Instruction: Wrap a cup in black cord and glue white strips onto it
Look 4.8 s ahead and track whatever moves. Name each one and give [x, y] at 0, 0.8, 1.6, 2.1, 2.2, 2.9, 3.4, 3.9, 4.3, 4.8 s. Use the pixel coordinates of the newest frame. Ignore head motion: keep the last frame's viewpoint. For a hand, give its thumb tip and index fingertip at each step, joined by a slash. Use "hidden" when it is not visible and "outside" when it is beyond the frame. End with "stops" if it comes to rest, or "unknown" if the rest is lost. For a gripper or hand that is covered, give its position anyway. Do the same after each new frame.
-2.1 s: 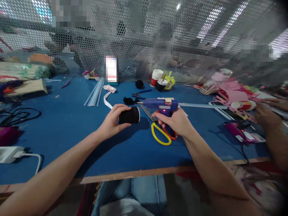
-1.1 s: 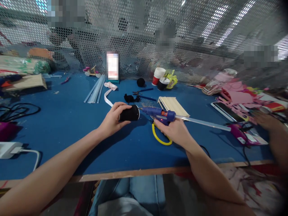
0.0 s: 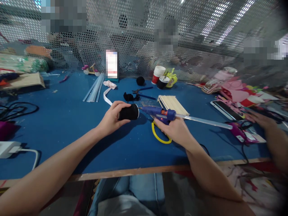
blue hot glue gun: [161, 113] [161, 115] [160, 115] [161, 114] [161, 113] [160, 112] [159, 116] [161, 115] [181, 90] [173, 102]
left hand: [129, 120]/[131, 106] [131, 119]/[128, 105] [130, 118]/[126, 104] [130, 120]/[130, 105] [130, 120]/[131, 106] [131, 121]/[131, 106] [130, 116]/[126, 103] stops
right hand: [160, 121]/[153, 119] [161, 122]/[153, 121] [160, 124]/[153, 122] [158, 121]/[154, 121] [157, 120]/[155, 120] [155, 119]/[153, 119] [162, 122]/[152, 122] [156, 123]/[152, 123] [175, 97]/[178, 101] [173, 101]/[179, 103]

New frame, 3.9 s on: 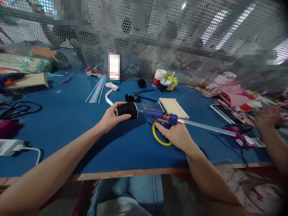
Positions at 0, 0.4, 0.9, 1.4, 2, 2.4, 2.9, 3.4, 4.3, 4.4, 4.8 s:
cup wrapped in black cord: [127, 110] [127, 111] [129, 112] [131, 118] [133, 119] [134, 121] [134, 121] [135, 121] [134, 119] [133, 115] [132, 113]
blue hot glue gun: [162, 117] [182, 94] [173, 104] [177, 107] stops
left hand: [131, 115]/[127, 104] [131, 117]/[127, 105] [132, 119]/[129, 105] [134, 126]/[135, 109] [136, 127]/[133, 113] [136, 128]/[134, 113] [135, 129]/[135, 113] [135, 130]/[136, 113] [136, 128]/[135, 110] [135, 125]/[132, 108] [134, 121]/[131, 105]
right hand: [157, 125]/[153, 124] [175, 99]/[178, 104] [173, 104]/[179, 106] [134, 113]/[137, 115] [144, 107]/[142, 104] [144, 108]/[142, 105] [143, 111]/[142, 108] [143, 110]/[142, 109] [143, 109]/[141, 108] [145, 104]/[144, 108] [136, 119]/[138, 118]

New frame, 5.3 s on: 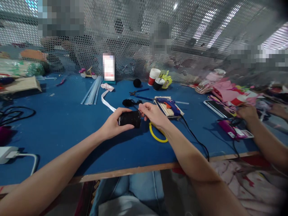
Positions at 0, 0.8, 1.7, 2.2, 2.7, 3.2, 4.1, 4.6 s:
cup wrapped in black cord: [130, 119] [133, 126] [133, 129] [131, 122] [129, 118] [124, 112] stops
blue hot glue gun: [171, 104] [171, 104] [171, 104] [170, 104] [173, 94] [159, 113] [155, 117] [156, 117]
small ball of black cord: [126, 103] [126, 103] [124, 95] stops
left hand: [134, 126]/[131, 112] [135, 134]/[136, 114] [136, 136]/[138, 123] [134, 128]/[133, 114] [132, 126]/[131, 110] [127, 118]/[124, 105] stops
right hand: [140, 104]/[140, 112] [136, 110]/[136, 107] [125, 89]/[125, 94] [170, 108]/[172, 109] [171, 104]/[172, 102] [152, 120]/[152, 118] [150, 122]/[153, 122] [150, 123]/[153, 123]

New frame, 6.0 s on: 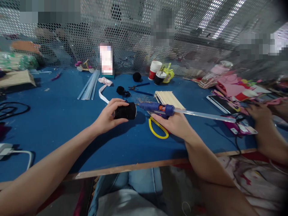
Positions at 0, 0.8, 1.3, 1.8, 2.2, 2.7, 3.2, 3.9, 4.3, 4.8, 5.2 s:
cup wrapped in black cord: [126, 111] [123, 109] [123, 109] [122, 108] [124, 109] [125, 111] [125, 111] [125, 111] [127, 114] [129, 116] [128, 116]
blue hot glue gun: [159, 109] [157, 110] [158, 111] [158, 112] [159, 110] [159, 108] [165, 97] [168, 95] [172, 98] stops
left hand: [128, 119]/[129, 106] [127, 117]/[126, 102] [127, 116]/[125, 102] [127, 115]/[123, 101] [127, 117]/[126, 103] [128, 119]/[128, 104] [129, 120]/[127, 105] [128, 118]/[126, 104] [130, 123]/[129, 104] [131, 126]/[131, 105] [131, 124]/[129, 108]
right hand: [153, 115]/[152, 114] [152, 117]/[153, 118] [152, 118]/[154, 119] [151, 119]/[154, 121] [152, 117]/[153, 117] [152, 115]/[152, 113] [157, 107]/[160, 102] [168, 97]/[173, 102] [143, 101]/[142, 104] [130, 113]/[134, 114] [139, 101]/[140, 100]

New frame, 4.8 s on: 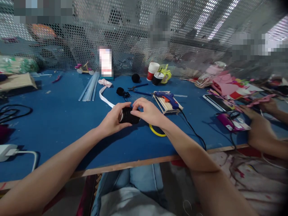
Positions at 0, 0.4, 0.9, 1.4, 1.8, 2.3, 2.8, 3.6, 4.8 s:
cup wrapped in black cord: [130, 116] [129, 115] [130, 116] [130, 116] [130, 115] [130, 116] [125, 110] stops
left hand: [132, 125]/[131, 105] [132, 123]/[129, 107] [133, 124]/[131, 108] [133, 125]/[132, 108] [133, 124]/[132, 108] [132, 125]/[131, 108] [128, 111]/[125, 105] [126, 110]/[126, 104] [130, 114]/[126, 106]
right hand: [131, 112]/[135, 113] [139, 100]/[140, 100] [137, 101]/[137, 100] [137, 103]/[137, 102] [136, 104]/[137, 102] [136, 104]/[136, 103] [139, 99]/[138, 102] [134, 113]/[133, 111] [133, 115]/[135, 116]

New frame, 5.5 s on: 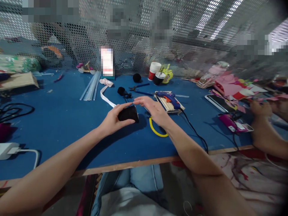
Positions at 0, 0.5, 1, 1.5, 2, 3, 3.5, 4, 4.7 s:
blue hot glue gun: [171, 98] [171, 98] [166, 100] [160, 102] [158, 108] [161, 109] stops
left hand: [134, 122]/[132, 104] [134, 119]/[129, 108] [133, 118]/[128, 107] [130, 114]/[125, 106] stops
right hand: [142, 102]/[132, 106] [178, 86]/[173, 85] unknown

